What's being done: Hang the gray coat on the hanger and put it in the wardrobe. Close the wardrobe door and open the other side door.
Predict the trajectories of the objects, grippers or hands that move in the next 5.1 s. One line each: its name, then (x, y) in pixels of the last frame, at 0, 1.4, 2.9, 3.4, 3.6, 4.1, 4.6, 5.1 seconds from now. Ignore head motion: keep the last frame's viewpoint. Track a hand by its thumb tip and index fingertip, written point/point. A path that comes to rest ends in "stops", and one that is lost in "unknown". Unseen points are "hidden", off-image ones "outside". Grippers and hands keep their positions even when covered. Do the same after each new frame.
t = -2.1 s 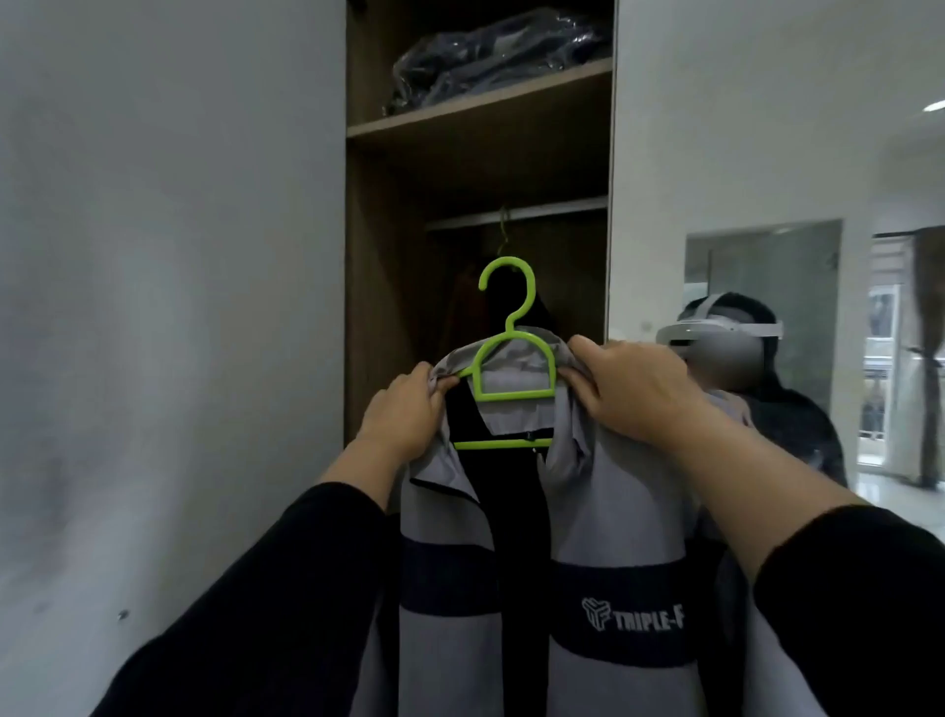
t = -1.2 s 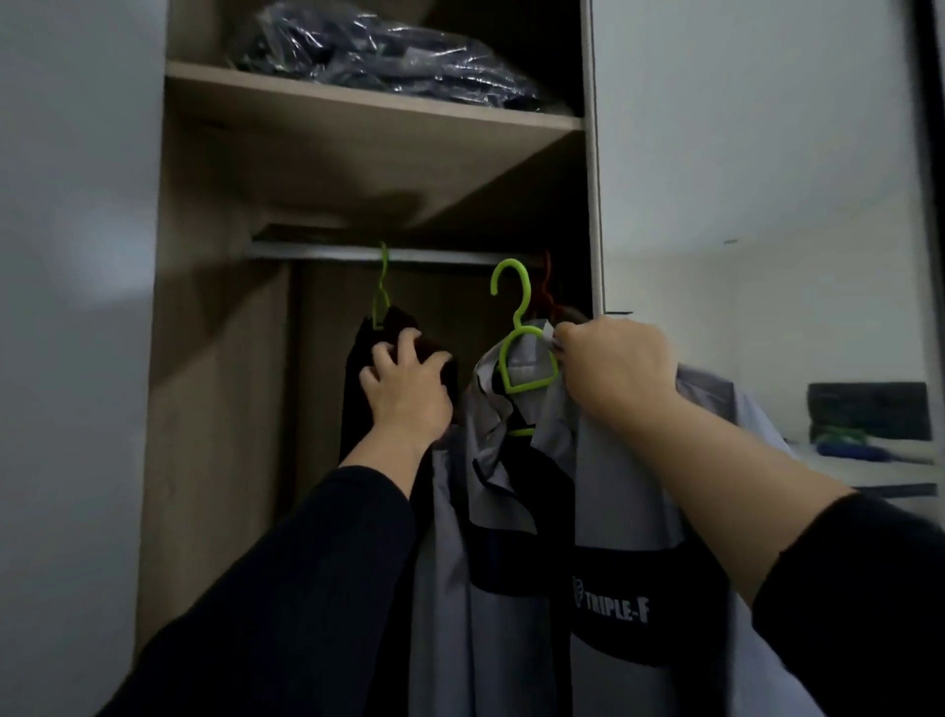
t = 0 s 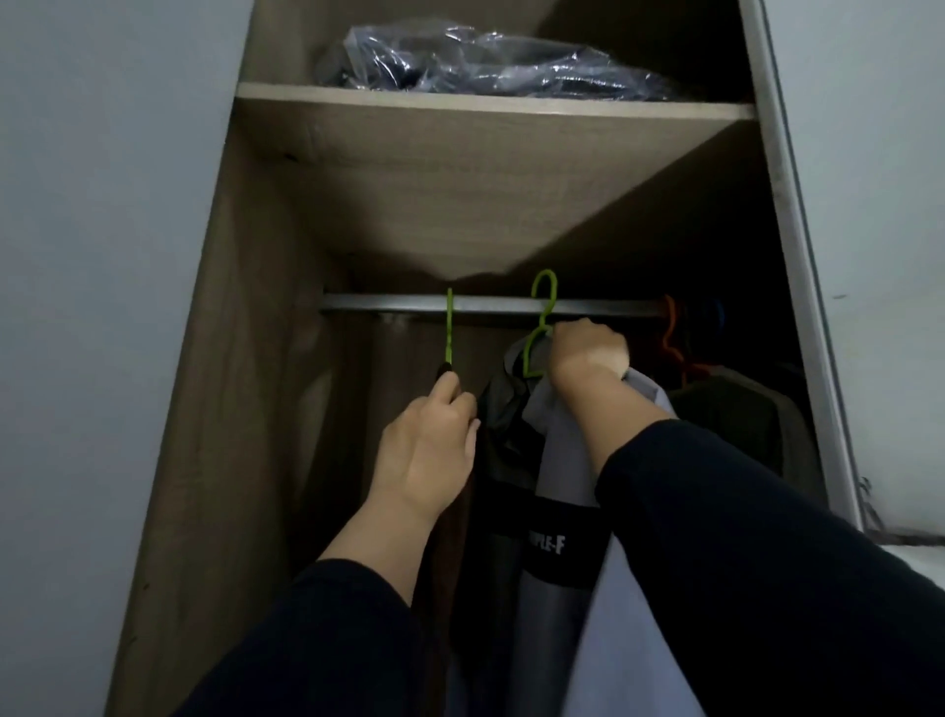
gray coat on green hanger: (569, 540) outside outside outside hidden hidden hidden hidden
white wardrobe door: (89, 355) (89, 355) hidden outside outside outside outside outside
left hand: (477, 411)/(468, 412) outside unknown
right hand: (573, 348)/(570, 352) outside/(431, 658) unknown

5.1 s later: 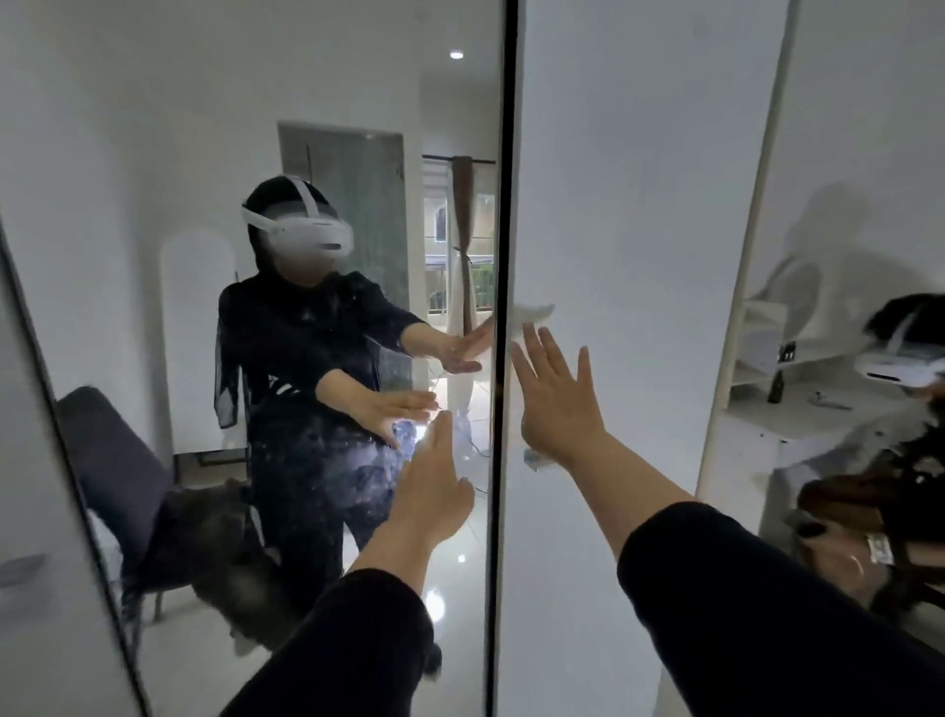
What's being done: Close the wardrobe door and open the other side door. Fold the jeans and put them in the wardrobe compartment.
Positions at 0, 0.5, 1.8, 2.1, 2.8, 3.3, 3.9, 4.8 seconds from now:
white wardrobe door: (628, 296) (628, 296) (854, 372) (923, 360) outside outside outside hidden
left hand: (461, 479)/(457, 405) (531, 466)/(497, 410) (910, 570)/(854, 449) outside outside (791, 463)/(789, 375) (444, 492)/(416, 402) unknown
right hand: (538, 407)/(517, 333) (580, 499)/(552, 441) (924, 334)/outside outside outside outside (520, 434)/(510, 386) unknown

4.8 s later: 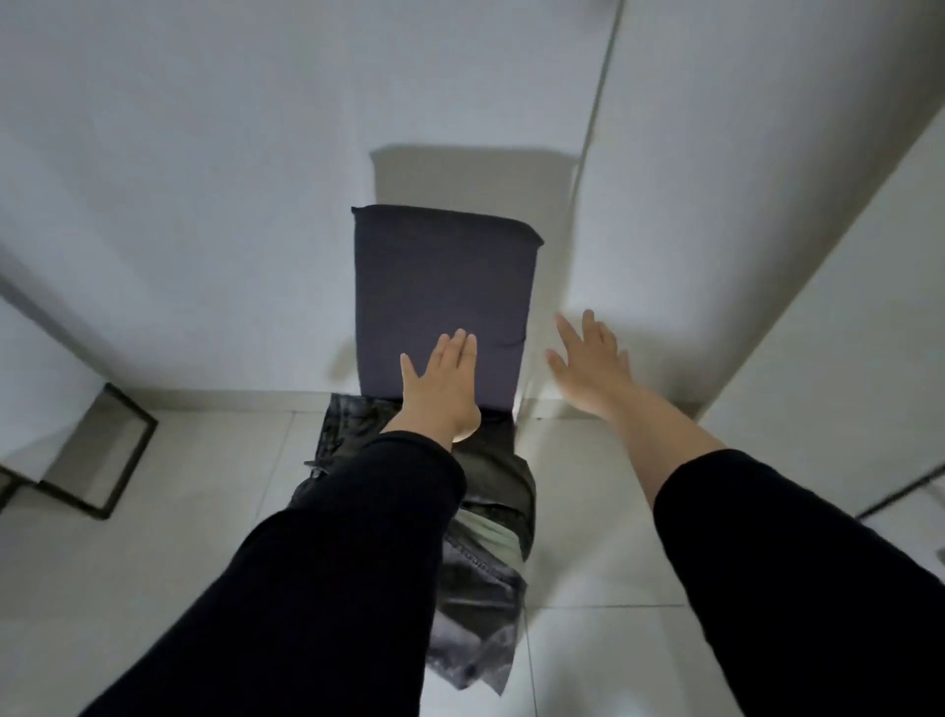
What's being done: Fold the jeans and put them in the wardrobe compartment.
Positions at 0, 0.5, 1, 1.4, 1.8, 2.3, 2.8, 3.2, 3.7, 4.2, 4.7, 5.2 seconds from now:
dark gray jeans: (472, 517) (472, 517) (472, 517) (357, 497) (343, 486) (367, 439) (595, 376) (771, 369) (854, 374) (805, 345) (746, 328) (768, 335)
left hand: (464, 397)/(467, 330) (258, 488)/(230, 443) (271, 527)/(243, 522) (273, 538)/(236, 558) (259, 506)/(239, 529) (285, 401)/(261, 409) (536, 208)/(499, 189) (849, 82)/(794, 49) outside outside (793, 30)/(713, 17) (785, 195)/(758, 206)
right hand: (551, 347)/(561, 310) (356, 398)/(358, 374) (336, 412)/(334, 394) (339, 407)/(337, 385) (337, 388)/(350, 384) (423, 319)/(433, 316) (808, 218)/(809, 231) outside outside outside outside outside

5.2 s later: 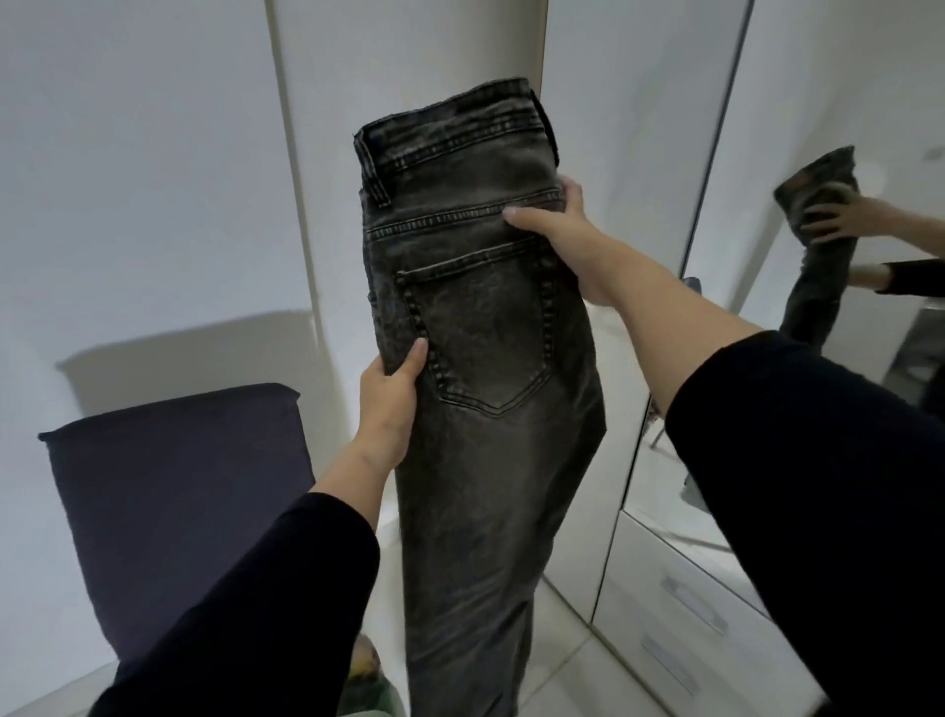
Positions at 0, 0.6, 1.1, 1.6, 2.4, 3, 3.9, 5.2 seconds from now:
dark gray jeans: (487, 414) (438, 439) (376, 430) (359, 442) (308, 570) outside outside outside
left hand: (425, 338)/(422, 343) (377, 278)/(380, 299) (317, 266)/(335, 287) (250, 318)/(256, 339) (259, 437)/(258, 434) outside (109, 604)/(99, 609) outside
right hand: (500, 211)/(538, 187) (568, 344)/(517, 382) (407, 451)/(424, 426) (377, 323)/(376, 335) (375, 484)/(370, 438) (262, 510)/(248, 458) (216, 545)/(208, 531) outside

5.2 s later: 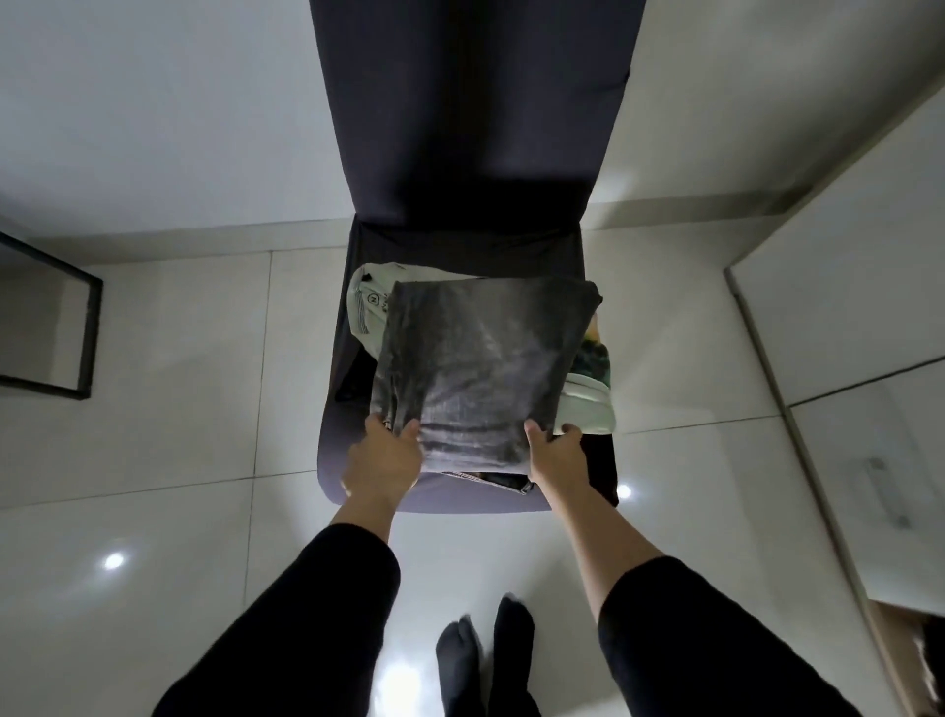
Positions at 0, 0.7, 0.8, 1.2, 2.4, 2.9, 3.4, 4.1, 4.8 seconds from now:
dark gray jeans: (480, 373) (485, 351) (499, 343) (859, 231) hidden outside outside outside outside
left hand: (413, 419)/(378, 421) (415, 330)/(381, 335) (421, 309)/(385, 313) (763, 154)/(671, 159) unknown
right hand: (528, 420)/(554, 433) (568, 349)/(571, 375) (596, 325)/(596, 343) outside unknown

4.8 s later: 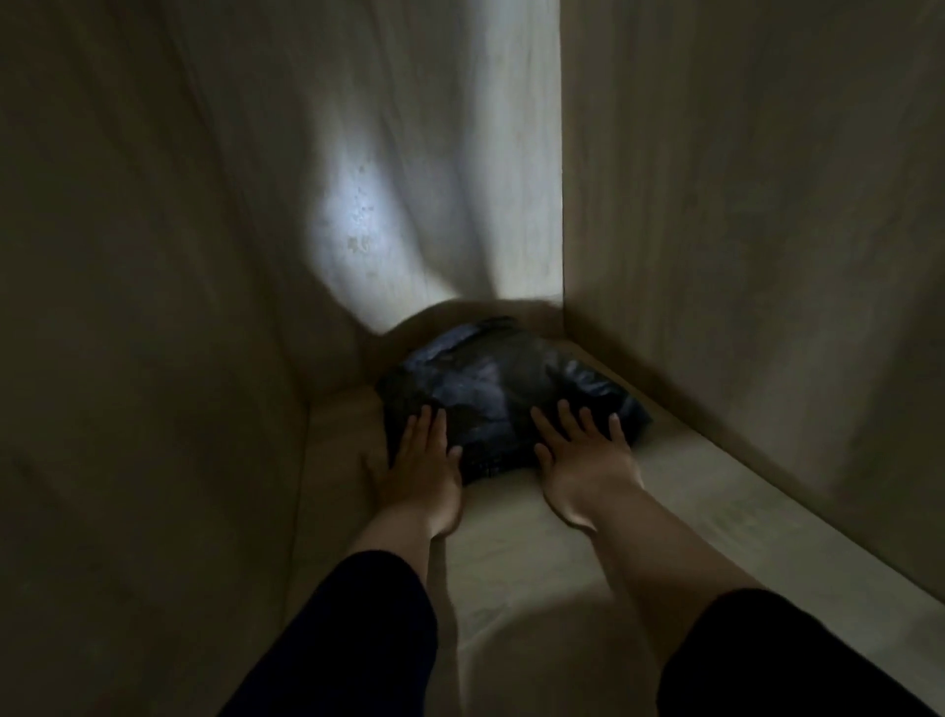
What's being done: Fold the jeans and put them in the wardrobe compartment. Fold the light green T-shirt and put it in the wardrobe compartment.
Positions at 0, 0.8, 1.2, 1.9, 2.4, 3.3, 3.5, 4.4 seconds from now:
left hand: (453, 440)/(439, 407) (416, 455)/(408, 391) (222, 548)/(251, 325) unknown
right hand: (539, 439)/(535, 400) (575, 449)/(553, 391) (657, 471)/(587, 343) unknown

